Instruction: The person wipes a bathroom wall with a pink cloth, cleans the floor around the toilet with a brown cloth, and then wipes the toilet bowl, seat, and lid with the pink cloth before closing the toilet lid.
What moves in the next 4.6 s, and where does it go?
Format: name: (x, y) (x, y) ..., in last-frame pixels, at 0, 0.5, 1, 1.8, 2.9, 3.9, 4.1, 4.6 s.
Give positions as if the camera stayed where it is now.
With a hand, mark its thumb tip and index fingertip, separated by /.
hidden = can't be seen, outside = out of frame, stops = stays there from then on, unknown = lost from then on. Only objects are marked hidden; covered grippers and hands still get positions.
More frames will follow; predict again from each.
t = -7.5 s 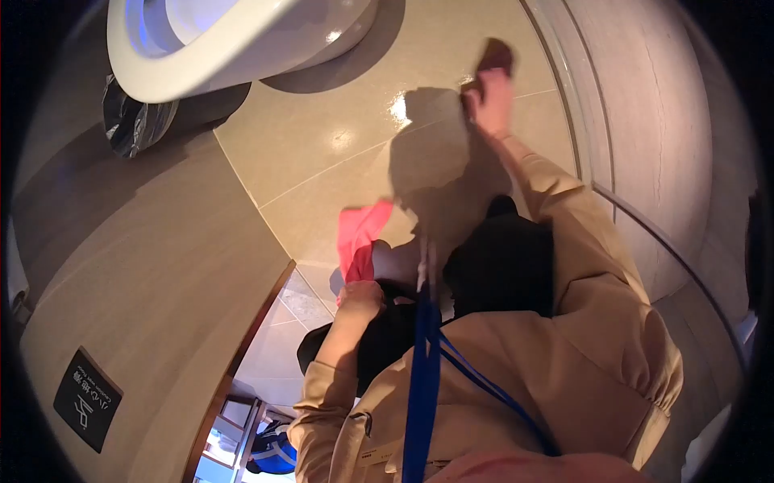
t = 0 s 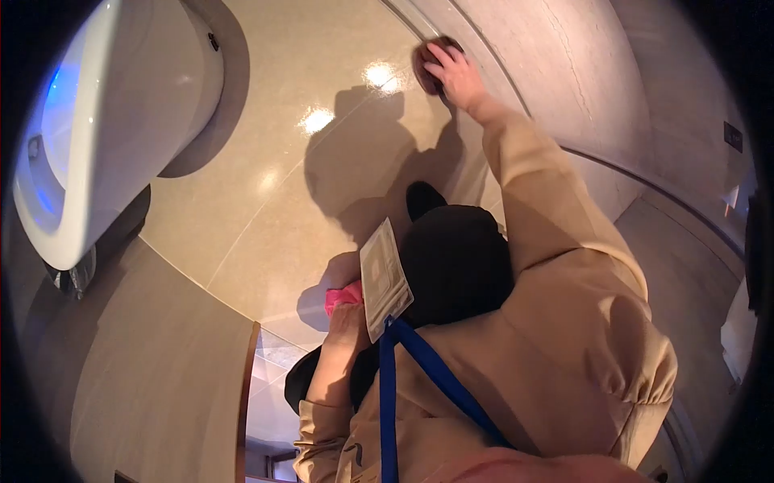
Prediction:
pink cloth: hidden hidden (339, 319) (253, 345) (243, 77) (256, 333) (226, 317) (78, 269)
brown cloth: (433, 64) (515, 200) (375, 122) (319, 297) stops
right hand: (445, 78)/(428, 64) (511, 192)/(523, 202) (389, 140)/(390, 105) (278, 303)/(258, 287) (226, 68)/(224, 72) (287, 349)/(284, 333) (252, 300)/(251, 282) (104, 261)/(78, 273)

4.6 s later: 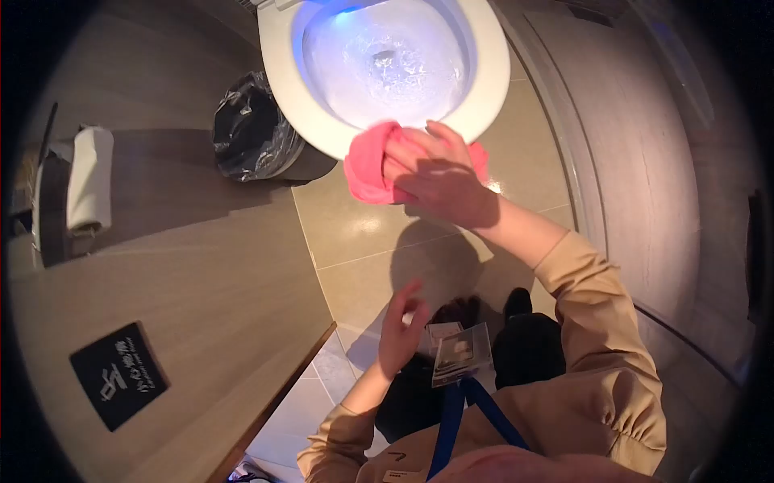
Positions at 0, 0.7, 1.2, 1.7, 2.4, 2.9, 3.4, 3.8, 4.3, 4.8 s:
pink cloth: (385, 164) (621, 268) (626, 323) (597, 97) (486, 57) outside outside outside outside outside
left hand: (428, 312)/(421, 285) (523, 407)/(514, 387) (620, 350)/(615, 329) (568, 218)/(528, 199) (515, 377)/(462, 351) (499, 374)/(453, 362) (510, 357)/(458, 338) (512, 353)/(465, 334) (512, 354)/(467, 340) (508, 347)/(465, 332)
right hand: (412, 183)/(393, 167) (631, 248)/(614, 230) (696, 279)/(622, 303) (589, 73)/(578, 90) (488, 71)/(485, 45) outside outside outside outside outside

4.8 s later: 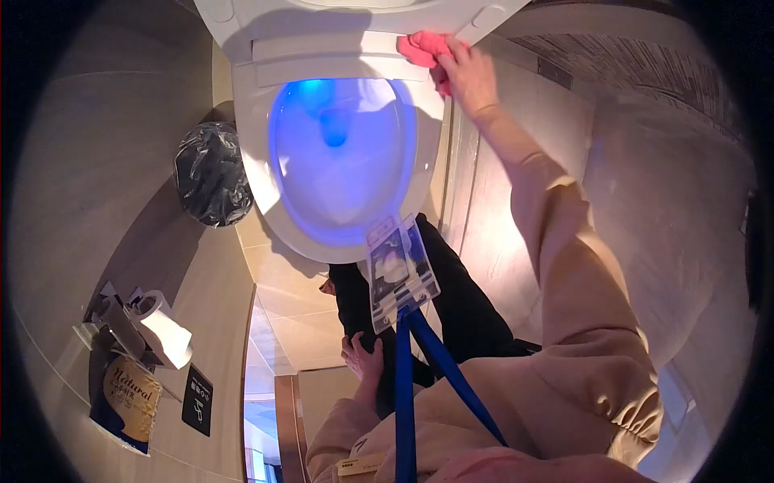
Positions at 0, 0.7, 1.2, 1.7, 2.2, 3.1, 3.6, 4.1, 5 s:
pink cloth: (426, 53) (448, 102) (483, 67) outside outside (284, 26) (288, 62) (213, 79) (249, 96)
left hand: (378, 342)/(359, 333) (372, 343)/(356, 334) (372, 339)/(356, 332) (373, 333)/(356, 327) (370, 333)/(356, 329) (365, 329)/(357, 328) stops
right hand: (449, 66)/(443, 53) (452, 93)/(468, 98) (481, 50)/(501, 54) unknown

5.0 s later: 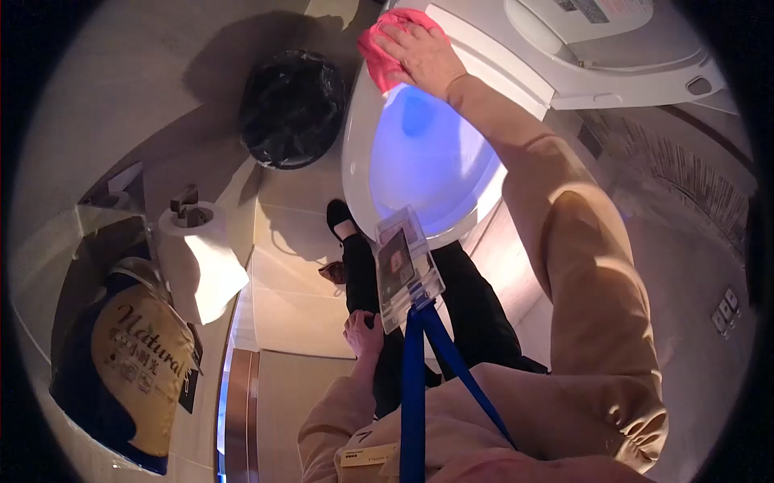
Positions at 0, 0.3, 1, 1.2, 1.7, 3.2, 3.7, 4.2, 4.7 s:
pink cloth: (392, 46) (397, 43) (376, 138) (407, 48) (478, 71) (572, 233) (561, 260) (544, 296) (527, 221)
white toilet seat: (599, 36) (599, 36) (599, 36) (599, 36) (599, 36) (599, 36) (506, 96) (433, 152) (433, 152)
right hand: (395, 61)/(383, 35) (404, 62)/(392, 42) (384, 157)/(375, 145) (422, 63)/(401, 49) (498, 87)/(486, 73) (572, 236)/(577, 217) unknown

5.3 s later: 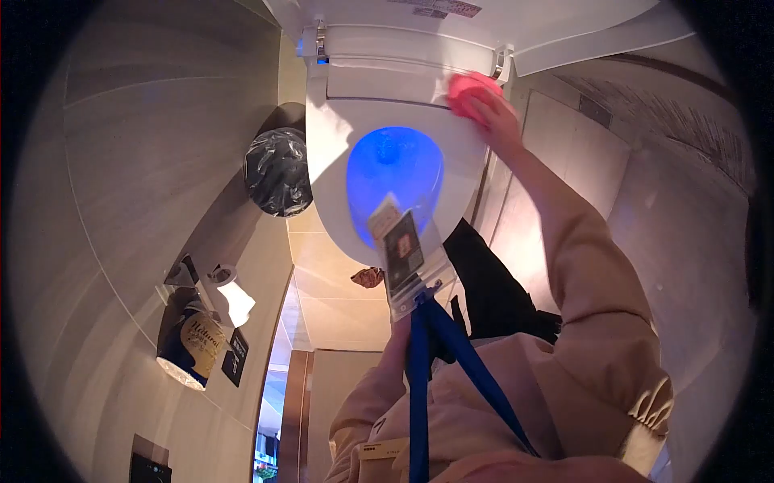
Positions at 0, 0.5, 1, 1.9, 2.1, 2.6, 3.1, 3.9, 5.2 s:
pink cloth: (472, 94) (331, 89) (275, 130) (331, 105) (300, 123) (476, 99) (492, 113) (499, 109) (659, 84)
white toilet lid: (453, 18) (453, 18) (453, 18) (453, 18) (453, 18) (453, 18) (453, 18) (453, 18) (543, 28)
left hand: (410, 300)/(408, 298) (415, 307)/(410, 305) (411, 306)/(409, 303) (410, 305)/(408, 302) (413, 305)/(412, 303) (412, 310)/(409, 304) (406, 303)/(403, 302) (408, 306)/(403, 301) (400, 313)/(399, 311)
right hand: (472, 118)/(466, 99) (344, 101)/(327, 88) (256, 132)/(252, 133) (292, 90)/(312, 74) (285, 128)/(279, 118) (475, 111)/(465, 91) (487, 106)/(487, 97) (501, 95)/(507, 73) (675, 52)/(654, 44)

